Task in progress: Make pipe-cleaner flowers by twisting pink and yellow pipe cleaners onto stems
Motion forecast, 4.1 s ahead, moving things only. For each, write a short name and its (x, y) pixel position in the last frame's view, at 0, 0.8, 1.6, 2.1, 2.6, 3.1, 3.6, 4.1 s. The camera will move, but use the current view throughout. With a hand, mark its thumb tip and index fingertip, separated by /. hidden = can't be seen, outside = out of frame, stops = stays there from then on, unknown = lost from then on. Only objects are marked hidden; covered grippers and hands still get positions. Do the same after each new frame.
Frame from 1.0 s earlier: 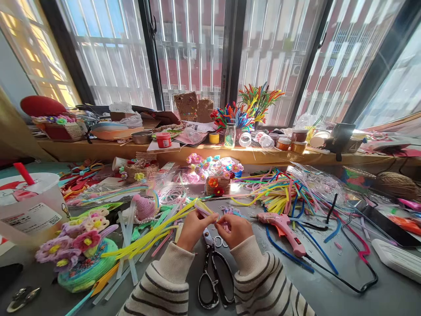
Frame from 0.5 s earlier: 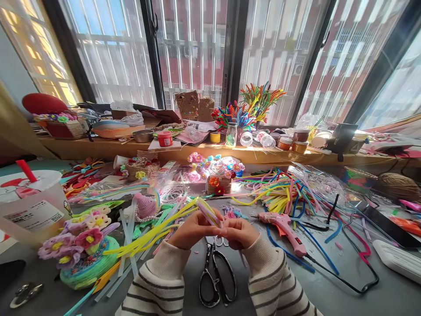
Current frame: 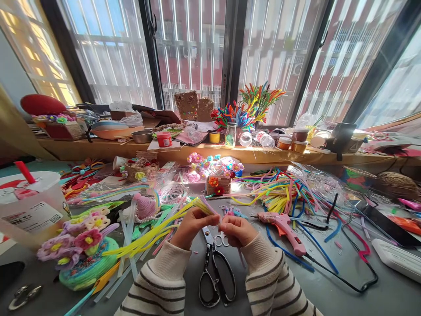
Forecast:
pink and yellow pipe-cleaner bundle: (210, 210) (209, 211) (209, 211) (210, 210) (207, 213) (204, 211) (206, 210) (203, 203)
left hand: (219, 217)/(218, 221) (218, 214)/(215, 219) (219, 215)/(213, 220) (219, 215)/(211, 225) (216, 217)/(207, 230) (213, 212)/(208, 225) (216, 209)/(210, 224) (208, 205)/(210, 203)
right hand: (220, 224)/(223, 230) (215, 223)/(218, 227) (217, 224)/(218, 230) (215, 224)/(218, 230) (213, 231)/(216, 234) (216, 223)/(216, 229) (219, 220)/(216, 221) (218, 220)/(213, 221)

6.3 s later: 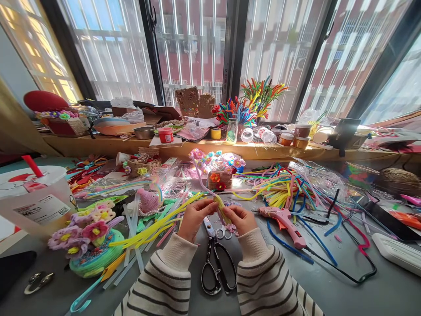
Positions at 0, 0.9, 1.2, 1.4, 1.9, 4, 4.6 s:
pink and yellow pipe-cleaner bundle: (218, 200) (223, 205) (229, 207) (228, 207) (229, 208) (209, 189) (198, 180)
left hand: (218, 204)/(219, 202) (223, 208)/(222, 214) (229, 213)/(224, 224) (226, 209)/(222, 219) (228, 210)/(224, 221) (201, 196)/(202, 193) (190, 191)/(189, 192)
right hand: (224, 209)/(222, 213) (231, 202)/(227, 201) (237, 200)/(233, 202) (241, 199)/(240, 198) (248, 198)/(248, 196) (209, 268)/(211, 256) (225, 275)/(230, 276)

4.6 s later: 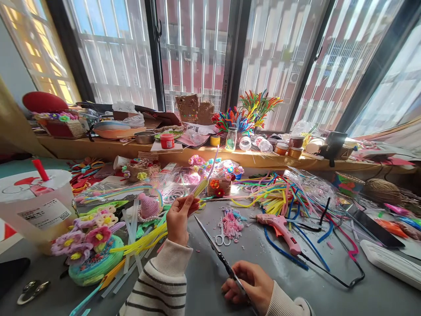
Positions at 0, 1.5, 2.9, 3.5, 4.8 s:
pink and yellow pipe-cleaner bundle: (201, 186) (216, 199) (207, 200) (207, 199) (200, 203)
large black-handled scissors: (224, 262) (228, 250) (223, 245) (223, 245) hidden
left hand: (194, 197)/(192, 198) (205, 203)/(207, 213) (210, 205)/(208, 218) (209, 205)/(208, 216) (197, 201)/(199, 210)
right hand: (227, 281)/(231, 282) (225, 271)/(227, 270) (220, 266)/(223, 264) (212, 273)/(222, 266) unknown

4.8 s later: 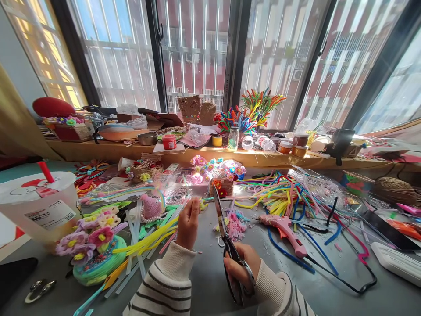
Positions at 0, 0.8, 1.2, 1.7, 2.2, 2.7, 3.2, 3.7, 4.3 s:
pink and yellow pipe-cleaner bundle: (201, 204) (220, 222) (220, 221) (226, 221) (218, 212) (228, 210) (219, 207) (215, 209) (215, 210)
left hand: (198, 202)/(200, 211) (218, 210)/(220, 219) (220, 210)/(219, 223) (225, 227)/(221, 225) (213, 212)/(215, 215) (225, 214)/(227, 216) (228, 214)/(231, 213) (216, 203)/(217, 203) (216, 203)/(219, 201)

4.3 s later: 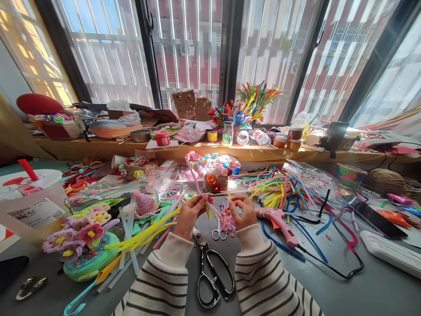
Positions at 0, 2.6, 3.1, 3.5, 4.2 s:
pink and yellow pipe-cleaner bundle: (207, 205) (200, 199) (216, 204) (221, 212) (215, 207)
left hand: (207, 198)/(211, 195) (206, 199)/(200, 196) (216, 207)/(214, 198) (218, 208)/(223, 211) (221, 212)/(215, 213)
right hand: (230, 202)/(228, 208) (205, 224)/(208, 228) (228, 195)/(226, 199) (225, 202)/(227, 209) (219, 204)/(220, 205)

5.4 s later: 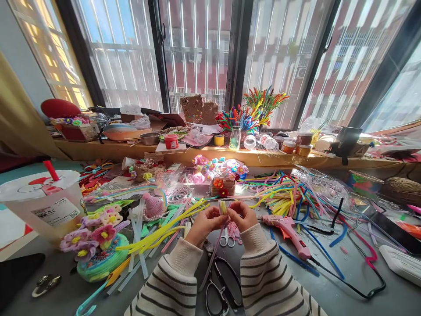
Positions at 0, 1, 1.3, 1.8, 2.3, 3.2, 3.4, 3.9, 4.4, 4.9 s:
pink and yellow pipe-cleaner bundle: (224, 213) (208, 202) (207, 205) (222, 210) (223, 211) (239, 201) (240, 200) (237, 203) (235, 206) (233, 205)
left hand: (229, 217)/(225, 214) (213, 202)/(208, 204) (209, 201)/(208, 201) (224, 209)/(223, 214) (222, 208)/(220, 214) (227, 213)/(229, 216) (232, 218)/(232, 223) (232, 220)/(233, 228) (234, 224)/(234, 232) (234, 224)/(234, 232)
right hand: (227, 208)/(229, 209) (224, 213)/(228, 217) (221, 217)/(225, 222) (222, 215)/(220, 220) (223, 215)/(223, 222) (238, 202)/(235, 209) (239, 202)/(237, 208) (237, 204)/(235, 208) (235, 205)/(232, 210) (233, 206)/(232, 213)

